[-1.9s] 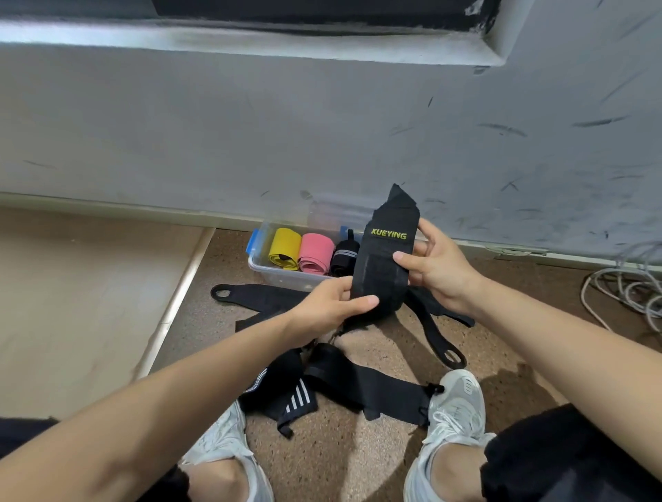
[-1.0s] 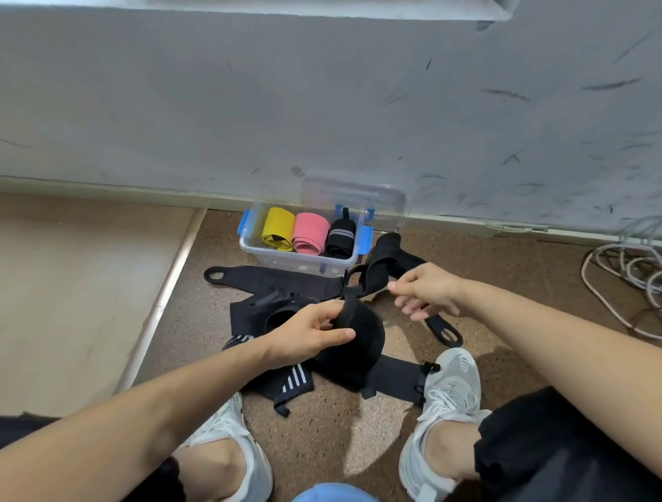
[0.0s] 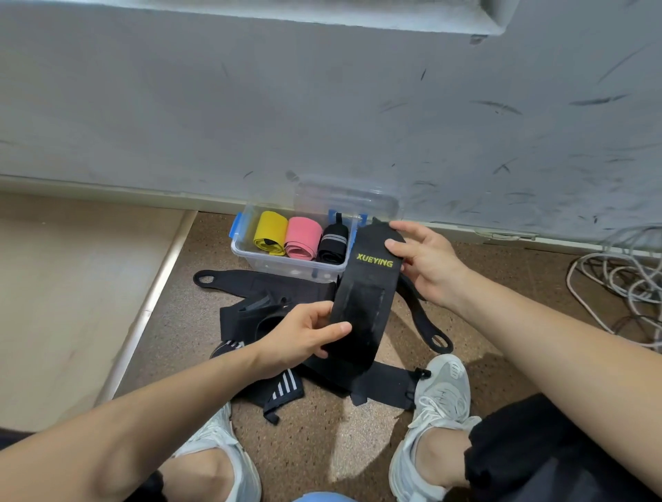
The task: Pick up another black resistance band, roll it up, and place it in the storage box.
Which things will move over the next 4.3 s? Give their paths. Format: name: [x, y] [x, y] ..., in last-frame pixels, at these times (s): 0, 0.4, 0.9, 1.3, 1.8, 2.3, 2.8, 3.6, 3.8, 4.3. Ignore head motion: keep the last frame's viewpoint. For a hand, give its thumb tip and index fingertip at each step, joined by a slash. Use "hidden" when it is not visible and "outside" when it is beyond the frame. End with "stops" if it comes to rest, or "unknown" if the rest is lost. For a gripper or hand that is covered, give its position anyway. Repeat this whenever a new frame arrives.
black XUEYING wrap with tapered tab: [367, 290] [376, 311] [364, 327] [370, 310] [357, 263] [364, 219] [360, 94] [374, 185] [355, 188] [318, 186]
black wrap with yellow XUEYING logo: [264, 313] [264, 313] [292, 304] [319, 268] [341, 273] [330, 235] [298, 144] [267, 142] [274, 129] [288, 83]
left hand: [345, 324]/[354, 319] [331, 347]/[336, 339] [280, 297]/[280, 298] [293, 259]/[296, 265] [336, 266]/[328, 266] [337, 241]/[326, 234] [311, 113]/[303, 112] [266, 113]/[270, 72] [266, 104]/[279, 82] [287, 109]/[300, 81]
right hand: [386, 246]/[388, 226] [383, 267]/[378, 245] [368, 297]/[361, 282] [364, 275]/[373, 258] [343, 285]/[350, 225] [361, 248]/[369, 173] [370, 130]/[369, 27] [366, 106]/[353, 99] [344, 117]/[330, 104] [331, 124]/[327, 108]

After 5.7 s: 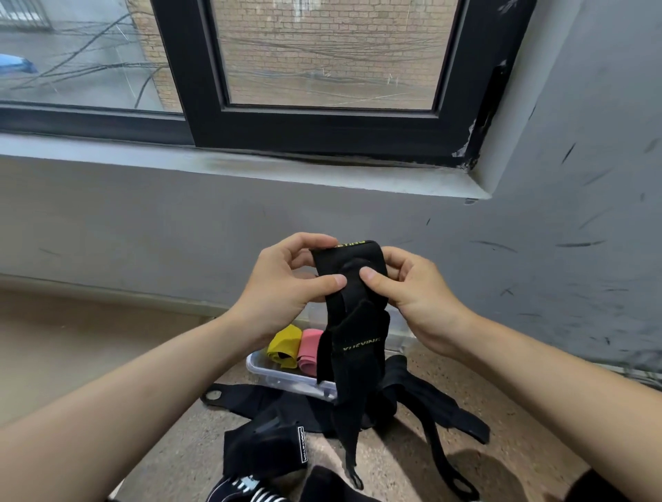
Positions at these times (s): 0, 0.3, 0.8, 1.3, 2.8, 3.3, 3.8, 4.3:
black XUEYING wrap with tapered tab: [358, 331] [371, 340] [394, 346] [354, 348] [358, 341] [350, 335] [357, 322] [367, 325]
black wrap with yellow XUEYING logo: [343, 285] [344, 309] [360, 317] [351, 332] [358, 341] [350, 335] [357, 322] [367, 325]
left hand: [342, 281]/[335, 247] [335, 271]/[337, 256] [342, 305]/[343, 301] [357, 290]/[361, 287] [351, 293]/[354, 264] [348, 288]/[350, 266] [351, 272]/[345, 238] [359, 268]/[362, 276]
right hand: [364, 272]/[355, 259] [373, 307]/[346, 282] [392, 315]/[383, 310] [364, 304]/[363, 291] [390, 288]/[372, 281] [376, 295]/[366, 273] [381, 278]/[372, 251] [379, 291]/[372, 259]

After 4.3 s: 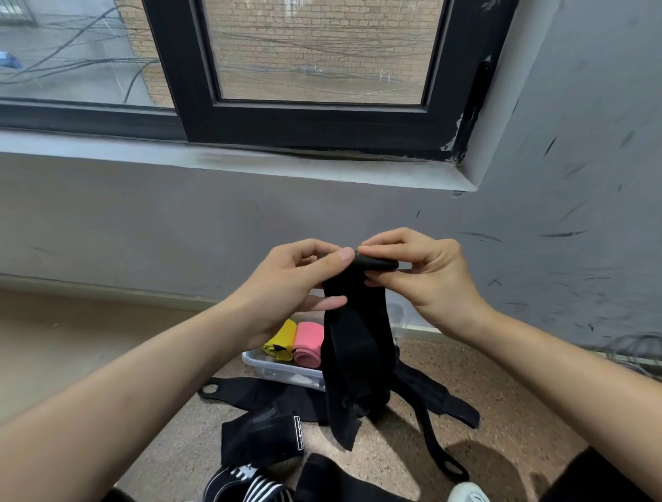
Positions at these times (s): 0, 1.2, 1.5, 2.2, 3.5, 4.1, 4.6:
black XUEYING wrap with tapered tab: [358, 311] [364, 306] [361, 307] [351, 292] stops
black wrap with yellow XUEYING logo: [358, 311] [364, 306] [361, 307] [351, 292] stops
left hand: [349, 255]/[352, 264] [352, 248]/[360, 255] [351, 268]/[351, 251] [352, 276]/[345, 231] [351, 274]/[347, 246] [355, 267]/[351, 238] [347, 275]/[347, 242]
right hand: [369, 278]/[362, 248] [373, 265]/[368, 240] [371, 281]/[362, 251] [366, 264]/[359, 236] [368, 254]/[346, 257] [369, 277]/[359, 243] [369, 260]/[357, 244]

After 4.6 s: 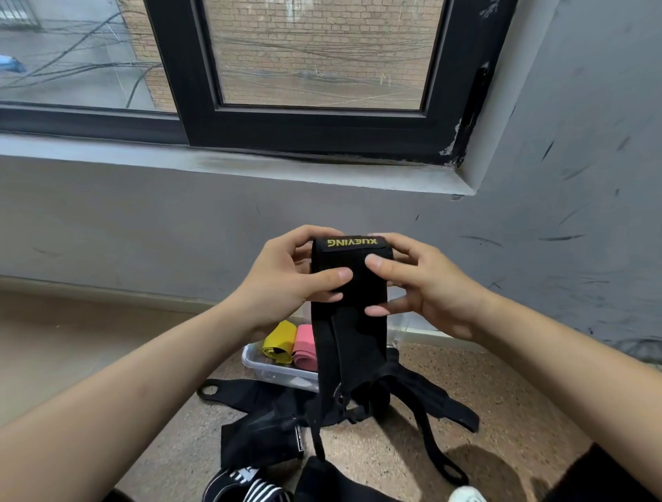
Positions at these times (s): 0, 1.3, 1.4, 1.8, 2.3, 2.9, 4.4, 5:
black XUEYING wrap with tapered tab: [351, 290] [357, 269] [359, 270] [359, 283] [361, 272] [352, 251] [338, 270] [364, 283]
black wrap with yellow XUEYING logo: [351, 290] [357, 269] [359, 270] [359, 283] [361, 272] [352, 251] [338, 270] [364, 283]
left hand: [346, 277]/[346, 245] [355, 289]/[349, 235] [362, 287]/[352, 232] [347, 259]/[352, 247] [359, 271]/[349, 230] [380, 286]/[338, 216] [366, 283]/[337, 211] [358, 271]/[348, 226]
right hand: [367, 263]/[355, 247] [373, 253]/[357, 243] [374, 256]/[361, 245] [367, 276]/[364, 243] [376, 249]/[360, 245] [364, 245]/[358, 262] [367, 257]/[356, 246] [377, 277]/[364, 242]

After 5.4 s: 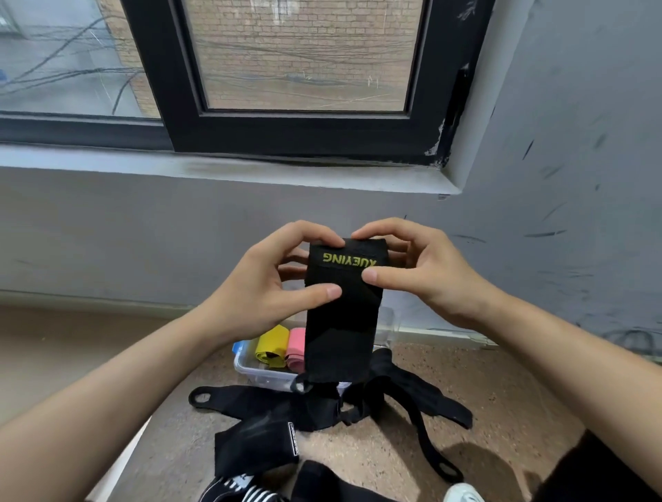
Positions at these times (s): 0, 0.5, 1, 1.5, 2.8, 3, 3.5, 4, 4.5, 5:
black XUEYING wrap with tapered tab: [344, 285] [344, 274] [344, 278] [339, 276] [341, 265] [344, 265] [340, 269] [341, 271] [339, 276] [337, 290]
black wrap with yellow XUEYING logo: [344, 285] [344, 274] [344, 278] [339, 276] [341, 265] [344, 265] [340, 269] [341, 271] [339, 276] [337, 290]
left hand: [336, 288]/[336, 248] [334, 274]/[325, 230] [343, 276]/[341, 244] [337, 285]/[335, 246] [330, 285]/[322, 233] [333, 289]/[325, 235] [333, 267]/[334, 254] [340, 298]/[326, 237] [332, 268]/[329, 261] [333, 309]/[323, 259]
right hand: [363, 277]/[357, 242] [356, 270]/[353, 225] [356, 288]/[353, 246] [365, 266]/[342, 235] [359, 265]/[346, 252] [363, 270]/[348, 250] [355, 290]/[354, 239] [359, 263]/[346, 246] [354, 291]/[353, 230] [358, 290]/[345, 273]

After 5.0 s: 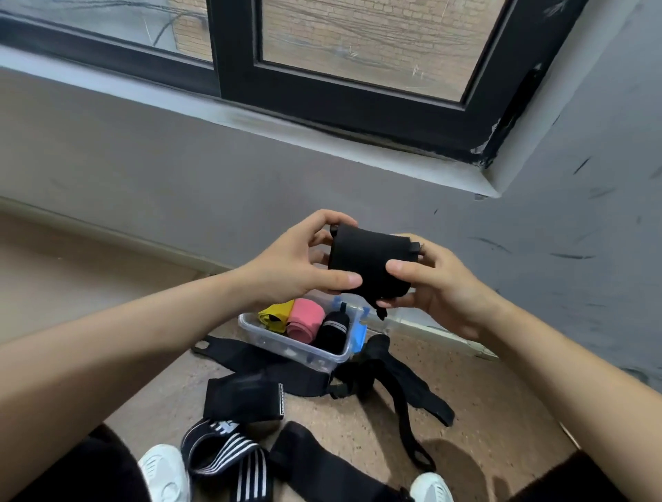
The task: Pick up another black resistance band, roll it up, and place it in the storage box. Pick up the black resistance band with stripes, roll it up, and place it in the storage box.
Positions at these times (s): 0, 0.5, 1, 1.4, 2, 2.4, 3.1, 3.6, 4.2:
black XUEYING wrap with tapered tab: [370, 263] [313, 288] [289, 296] [280, 304] [268, 319] [269, 325] stops
black wrap with yellow XUEYING logo: [370, 263] [313, 288] [289, 296] [280, 304] [268, 319] [269, 325] stops
black wrap with white-edged label: [244, 400] [244, 400] [244, 400] [244, 400] [244, 400] [244, 400] [244, 400] [258, 404] [232, 383]
plain black wide wrap: [329, 471] [329, 471] [329, 471] [329, 471] [329, 471] [329, 471] [329, 471] [329, 471] [348, 466]
left hand: [361, 281]/[358, 231] [308, 303]/[315, 273] [285, 312]/[290, 287] [276, 312]/[277, 286] [262, 327]/[261, 310] [261, 328]/[258, 326] [259, 331]/[256, 320] [261, 405]/[264, 389] [212, 382]/[216, 370]
right hand: [388, 268]/[375, 250] [327, 297]/[320, 276] [301, 314]/[299, 291] [290, 311]/[286, 293] [275, 323]/[271, 308] [279, 334]/[266, 323] [330, 323]/[331, 319] [311, 445]/[315, 417] [350, 437]/[359, 419]

